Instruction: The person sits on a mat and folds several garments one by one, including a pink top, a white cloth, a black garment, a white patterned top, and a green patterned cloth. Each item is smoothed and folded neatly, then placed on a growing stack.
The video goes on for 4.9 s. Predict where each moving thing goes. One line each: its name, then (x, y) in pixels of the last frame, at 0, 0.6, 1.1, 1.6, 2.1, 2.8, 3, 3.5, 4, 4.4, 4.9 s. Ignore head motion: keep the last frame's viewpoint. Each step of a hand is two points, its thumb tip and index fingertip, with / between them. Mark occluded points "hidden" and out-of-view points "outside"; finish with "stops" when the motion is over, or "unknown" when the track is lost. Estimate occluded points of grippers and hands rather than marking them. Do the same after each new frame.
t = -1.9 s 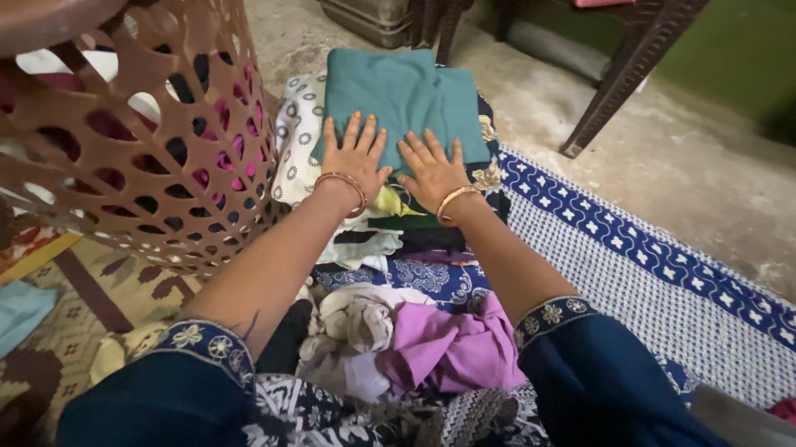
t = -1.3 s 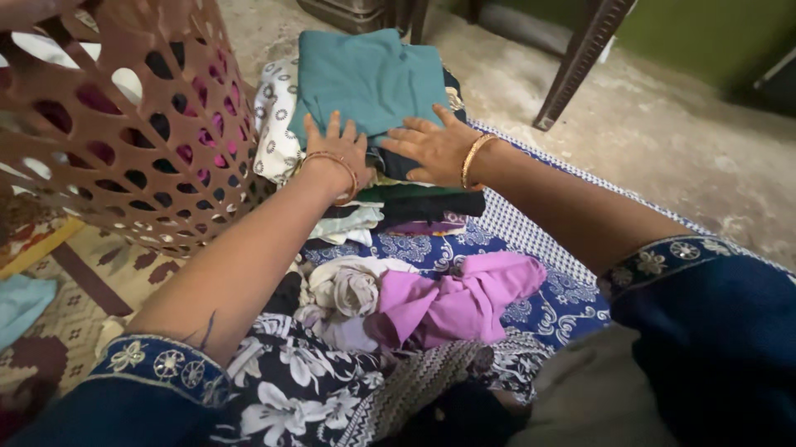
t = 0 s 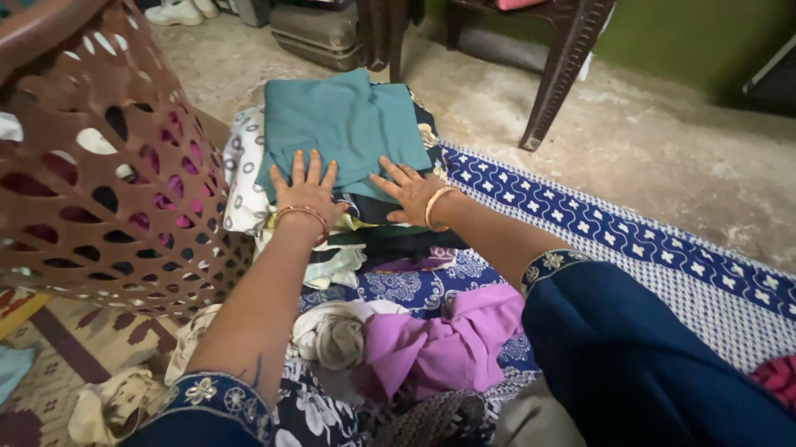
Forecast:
pink top: (439, 348) (439, 348) (439, 348) (439, 348) (439, 348) (439, 348) (439, 348) (455, 343) (447, 343) (437, 284) (426, 271)
left hand: (346, 205)/(332, 160) (338, 198)/(320, 154) (320, 186)/(291, 149) (320, 186)/(291, 145) (319, 209)/(301, 167) (368, 247)/(374, 198) (386, 277)/(403, 233) (399, 364)/(435, 350) (404, 310)/(420, 281) (405, 204)/(392, 147) (399, 180)/(345, 102)
right hand: (390, 220)/(372, 176) (382, 211)/(365, 167) (402, 209)/(396, 165) (408, 204)/(405, 167) (438, 219)/(421, 192) (437, 222)/(417, 200) (440, 220)/(423, 201) (445, 217)/(434, 202) (435, 218)/(429, 198) (405, 183)/(407, 177) (394, 126)/(397, 125)

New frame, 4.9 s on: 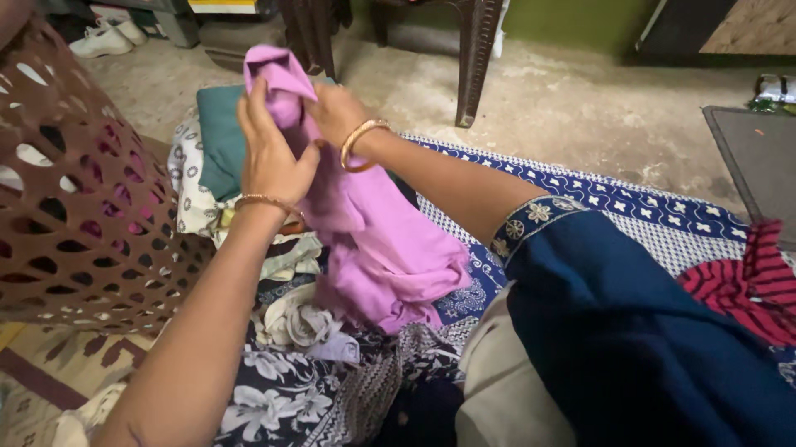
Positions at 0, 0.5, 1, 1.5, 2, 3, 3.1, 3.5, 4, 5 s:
pink top: (367, 230) (351, 217) (330, 209) (365, 242) (353, 227) (331, 237) (336, 237) (344, 224) (338, 212) (346, 173)
left hand: (316, 143)/(250, 80) (283, 129)/(270, 124) (281, 120)/(230, 108) (317, 151)/(297, 137) (308, 140)/(292, 145) (283, 129)/(278, 140) (286, 136)/(274, 146) (257, 131)/(253, 131) (281, 111)/(262, 87) (342, 193)/(335, 171)
right hand: (308, 102)/(312, 102) (294, 130)/(295, 96) (319, 97)/(320, 100) (294, 130)/(302, 134) (312, 141)/(313, 131) (291, 153)/(283, 131) (297, 149)/(290, 140) (296, 141)/(298, 132) (303, 118)/(286, 111) (345, 3)/(328, 18)

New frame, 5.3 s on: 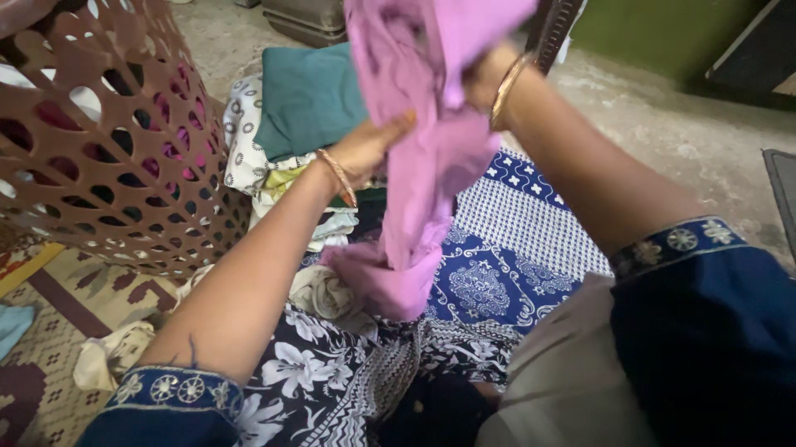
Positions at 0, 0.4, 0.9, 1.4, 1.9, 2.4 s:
pink top: (420, 149) (399, 170) (382, 174) (378, 177) (373, 170) (344, 91)
left hand: (409, 119)/(418, 126) (342, 57)/(363, 56) (312, 50)/(348, 61) (260, 55)/(271, 66) (251, 120)/(236, 110) (112, 2)/outside
right hand: outside/(430, 11) (426, 50)/(432, 67) (416, 63)/(411, 74) (489, 57)/(481, 73) (484, 41)/(489, 52) unknown

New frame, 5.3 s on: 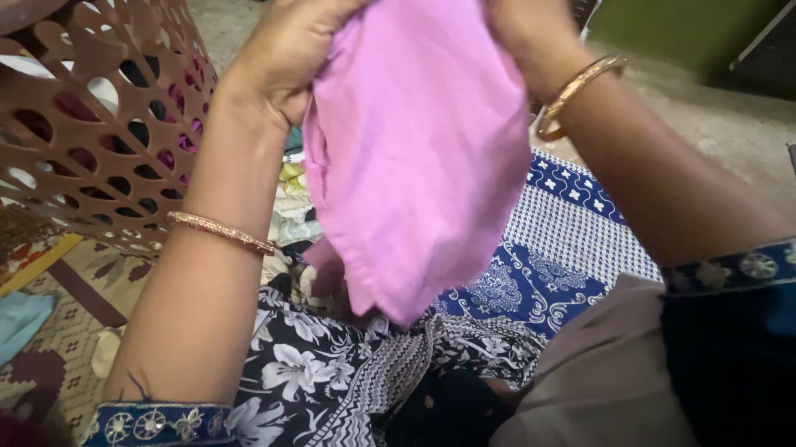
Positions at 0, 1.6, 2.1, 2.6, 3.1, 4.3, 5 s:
pink top: (417, 155) (453, 122) (396, 171) (369, 112) (446, 88) (433, 125) (428, 123)
left hand: outside/(398, 5) (407, 117)/(421, 90) (372, 56)/(378, 31) (449, 127)/(445, 133) (492, 164)/(501, 130) (411, 91)/(431, 94) (359, 77)/(375, 72)
right hand: outside outside outside/(472, 49) (430, 21)/(387, 49) (471, 58)/(453, 38) (498, 21)/(448, 63) (477, 47)/(454, 44)

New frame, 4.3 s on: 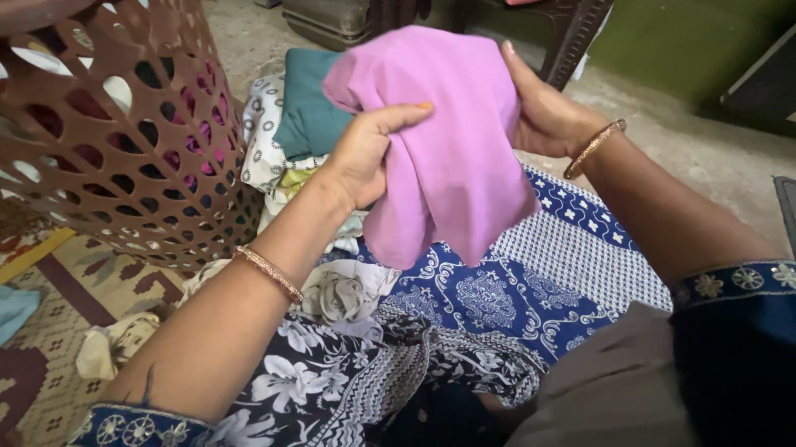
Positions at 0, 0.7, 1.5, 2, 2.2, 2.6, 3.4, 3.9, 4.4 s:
pink top: (442, 143) (438, 140) (422, 128) (398, 87) (373, 49) (359, 43) (345, 102) (338, 104) (336, 113)
left hand: (423, 110)/(442, 113) (373, 93)/(389, 89) (347, 51)/(351, 27) (352, 55)/outside (320, 8)/outside (286, 42)/outside (297, 85)/(263, 45) (326, 92)/(312, 64) (322, 105)/(308, 81)
right hand: (509, 48)/(458, 84) (487, 71)/(466, 67) (493, 37)/(472, 30) (437, 50)/outside outside (388, 42)/outside (383, 91)/(385, 52) (332, 99)/(330, 68) (332, 116)/(327, 86)

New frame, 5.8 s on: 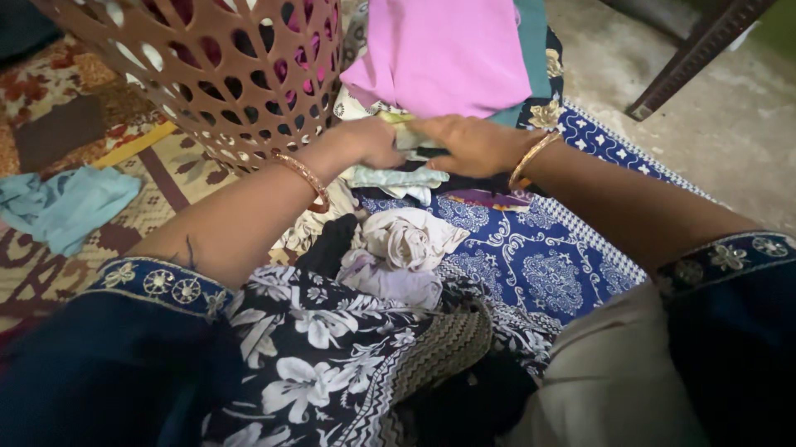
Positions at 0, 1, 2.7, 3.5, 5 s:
white cloth: (408, 238) (420, 218) hidden (540, 100) (506, 113)
left hand: (401, 165)/(392, 145) (451, 178)/(459, 179) outside outside (448, 4)/outside
right hand: (430, 167)/(408, 120) (473, 189)/(460, 161) unknown

